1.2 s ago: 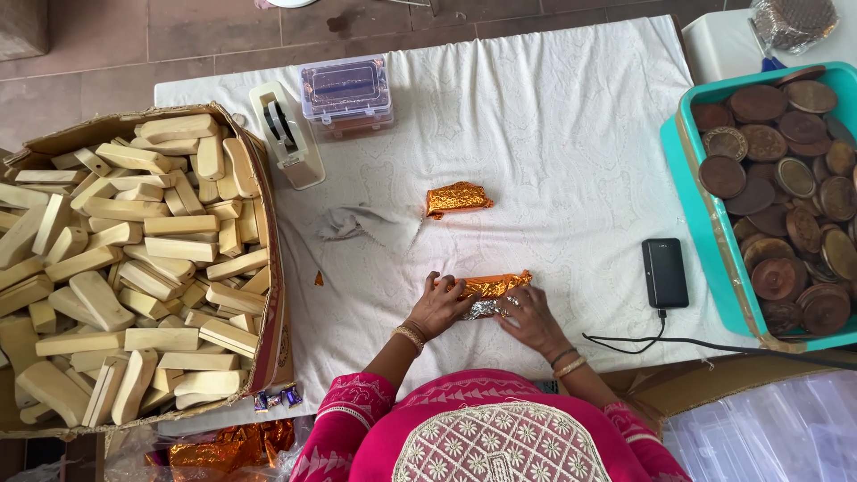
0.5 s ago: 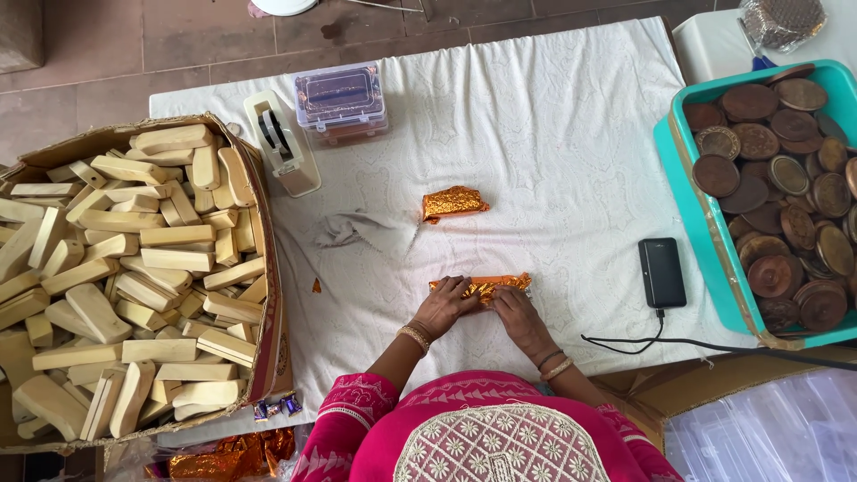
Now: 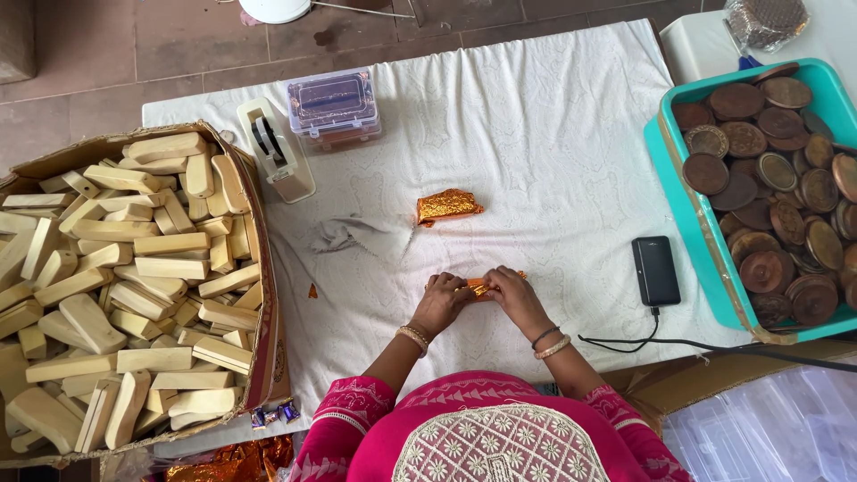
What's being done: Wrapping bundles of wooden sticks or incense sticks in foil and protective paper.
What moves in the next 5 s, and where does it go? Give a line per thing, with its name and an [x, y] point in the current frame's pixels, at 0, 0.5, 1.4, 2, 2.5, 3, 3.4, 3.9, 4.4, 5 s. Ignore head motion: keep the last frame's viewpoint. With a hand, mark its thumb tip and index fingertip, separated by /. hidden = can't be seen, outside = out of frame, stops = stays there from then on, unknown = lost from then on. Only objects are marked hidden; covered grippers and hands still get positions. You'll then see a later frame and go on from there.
orange foil-wrapped bundle: [477, 287] [480, 285] [496, 286] [495, 285] [492, 292] [486, 289] [472, 292] [475, 292] stops
left hand: [469, 302]/[472, 295] [470, 295]/[472, 276] [488, 299]/[482, 278] [489, 300]/[482, 280] [489, 303]/[483, 284] [488, 302]/[482, 279] [465, 306]/[454, 286] [460, 298]/[452, 285] [452, 298]/[452, 290] [462, 293]/[457, 284]
right hand: [487, 293]/[488, 285] [492, 291]/[489, 273] [515, 290]/[510, 276] [508, 282]/[512, 276] [514, 292]/[507, 280] [500, 290]/[494, 274] [498, 293]/[495, 294] stops

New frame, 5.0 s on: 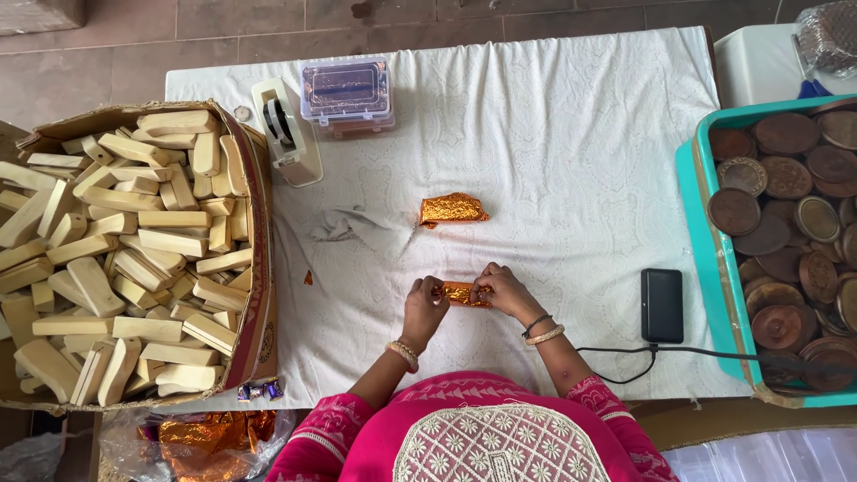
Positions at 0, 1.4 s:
left hand: [443, 296]/[439, 287] [452, 291]/[454, 270]
right hand: [476, 301]/[474, 299] [485, 293]/[477, 269]

